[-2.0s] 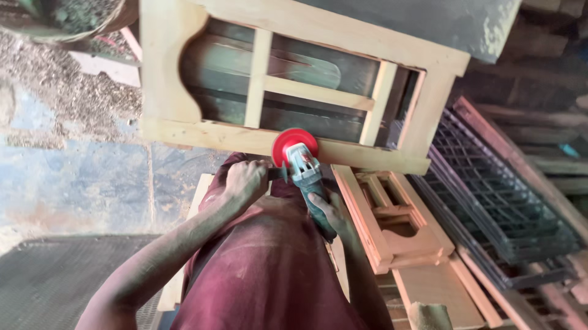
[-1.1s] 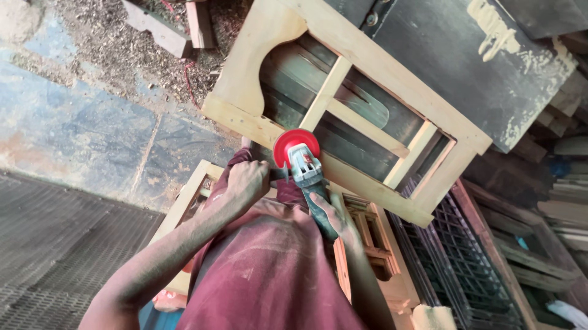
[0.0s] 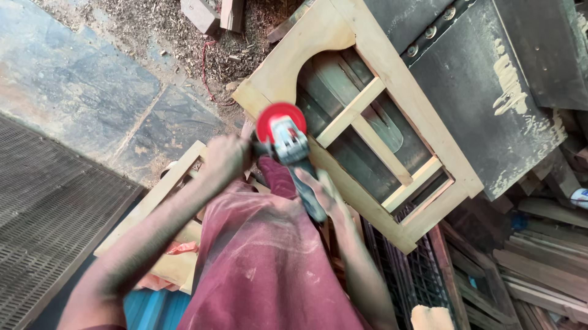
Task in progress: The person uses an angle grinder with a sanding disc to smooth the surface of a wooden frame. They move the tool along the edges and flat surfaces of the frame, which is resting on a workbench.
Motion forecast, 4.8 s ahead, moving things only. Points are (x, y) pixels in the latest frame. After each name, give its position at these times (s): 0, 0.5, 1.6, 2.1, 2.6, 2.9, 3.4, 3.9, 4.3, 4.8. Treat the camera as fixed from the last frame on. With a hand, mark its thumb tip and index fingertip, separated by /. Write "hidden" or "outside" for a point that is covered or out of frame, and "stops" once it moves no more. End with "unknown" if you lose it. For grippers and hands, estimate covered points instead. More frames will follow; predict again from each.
angle grinder with red sanding disc: (292, 151) (280, 117) (299, 111) (312, 101) (311, 97) (370, 66) (280, 134) (392, 75) (314, 83) (385, 85)
left hand: (250, 151)/(239, 156) (235, 118)/(226, 122) (252, 128)/(246, 129) (263, 125)/(257, 121) (263, 123)/(257, 121) (308, 86)/(305, 77) (241, 151)/(235, 149) (332, 90)/(330, 82) (256, 92)/(253, 92) (325, 80)/(324, 69)
right hand: (300, 172)/(296, 179) (290, 136)/(287, 147) (312, 125)/(315, 134) (326, 117)/(329, 121) (327, 109)/(327, 116) (382, 81)/(374, 99) (300, 151)/(310, 146) (405, 88)/(393, 106) (335, 98)/(332, 114) (396, 102)/(377, 116)

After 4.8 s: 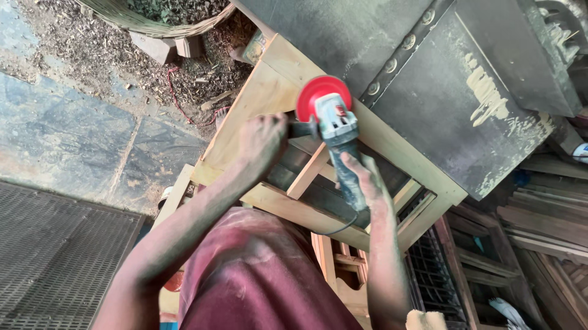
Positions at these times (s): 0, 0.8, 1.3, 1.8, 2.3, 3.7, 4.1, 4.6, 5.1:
angle grinder with red sanding disc: (338, 130) (299, 93) (338, 119) (367, 137) (386, 145) (432, 185) (436, 203) (423, 211) (426, 213)
left hand: (280, 131)/(277, 120) (236, 80)/(230, 76) (283, 97)/(278, 100) (320, 110)/(317, 111) (352, 109)/(347, 107) (403, 149)/(399, 145) (410, 165)/(407, 163) (400, 176)/(397, 174) (403, 177)/(399, 176)
right hand: (347, 157)/(336, 159) (306, 117)/(299, 134) (343, 143)/(328, 151) (373, 158)/(354, 161) (392, 165)/(369, 170) (440, 207)/(416, 208) (443, 223)/(418, 221) (426, 231)/(403, 229) (429, 231)/(406, 231)

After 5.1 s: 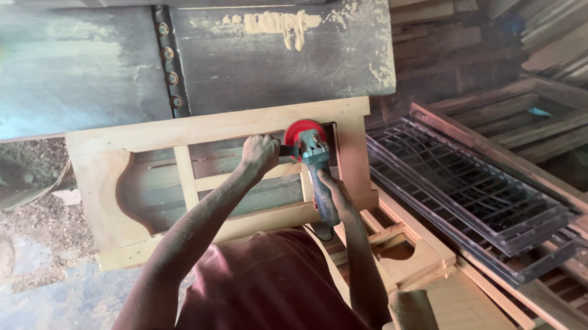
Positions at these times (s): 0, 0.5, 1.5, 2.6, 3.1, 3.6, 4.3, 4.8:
angle grinder with red sanding disc: (316, 157) (318, 157) (311, 160) (312, 156) (313, 154) (285, 145) (318, 128) (344, 129)
left hand: (271, 150)/(269, 152) (274, 152)/(273, 152) (270, 155)/(268, 157) (269, 150)/(267, 152) (270, 150)/(267, 152) (239, 147)/(236, 152) (274, 131)/(272, 135) (300, 137)/(298, 136)
right hand: (321, 171)/(314, 187) (324, 172)/(318, 190) (319, 176)/(312, 192) (320, 172)/(312, 188) (320, 169)/(313, 183) (292, 157)/(292, 171) (326, 140)/(324, 154) (353, 140)/(349, 150)

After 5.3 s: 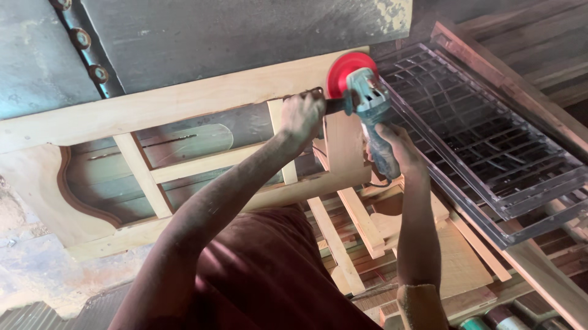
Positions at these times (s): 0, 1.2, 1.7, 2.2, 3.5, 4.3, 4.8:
angle grinder with red sanding disc: (372, 106) (386, 98) (355, 175) (361, 128) (373, 205) (374, 178) (369, 158)
left hand: (315, 113)/(314, 105) (327, 89)/(326, 88) (307, 165)/(304, 165) (311, 114)/(304, 111) (335, 186)/(334, 184) (333, 154)/(329, 151) (325, 137)/(319, 136)
right hand: (378, 126)/(368, 132) (395, 119)/(381, 124) (357, 191)/(351, 185) (364, 153)/(352, 160) (372, 221)/(356, 225) (375, 197)/(361, 201) (372, 183)/(364, 180)

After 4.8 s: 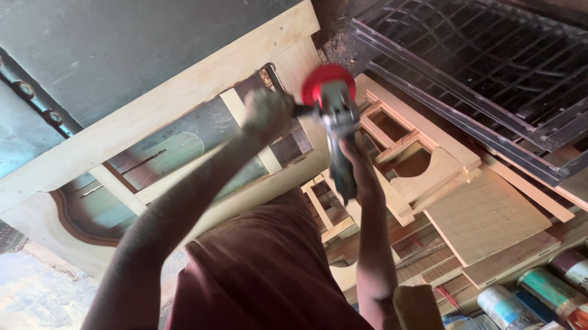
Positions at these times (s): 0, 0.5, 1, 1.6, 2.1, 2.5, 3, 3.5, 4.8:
angle grinder with red sanding disc: (339, 119) (310, 99) (343, 184) (331, 142) (354, 182) (357, 176) (339, 143) (347, 163) (374, 183)
left hand: (286, 111)/(281, 111) (248, 94)/(245, 95) (294, 174)/(292, 171) (280, 131)/(266, 122) (302, 170)/(296, 166) (306, 160)/(301, 156) (278, 132)/(273, 121) (298, 153)/(291, 153) (330, 181)/(322, 179)
right hand: (347, 146)/(342, 144) (316, 122)/(310, 132) (347, 205)/(340, 209) (340, 167)/(331, 169) (360, 207)/(352, 208) (362, 198)/(352, 200) (348, 169)/(334, 175) (354, 185)/(342, 191) (381, 204)/(371, 208)

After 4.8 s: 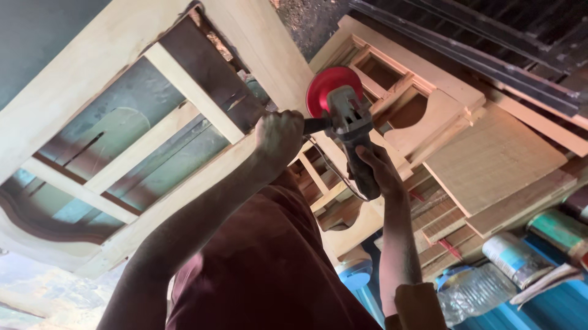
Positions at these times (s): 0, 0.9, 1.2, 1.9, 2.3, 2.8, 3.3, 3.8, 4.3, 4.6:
angle grinder with red sanding disc: (352, 126) (304, 164) (284, 173) (277, 176) (304, 159) (314, 153) (329, 137) (347, 139) (291, 174) (276, 183)
left hand: (301, 129)/(292, 128) (255, 180)/(251, 177) (235, 183)/(235, 181) (230, 186)/(230, 184) (254, 168)/(256, 167) (263, 167)/(263, 165) (276, 154)/(276, 153) (295, 153)/(295, 151) (244, 190)/(242, 185) (232, 192)/(232, 189)
right hand: (361, 149)/(352, 157) (316, 185)/(314, 183) (294, 194)/(295, 193) (287, 199)/(289, 199) (314, 183)/(314, 179) (324, 171)/(325, 172) (343, 161)/(340, 156) (358, 163)/(352, 156) (304, 195)/(306, 195) (286, 205)/(289, 203)

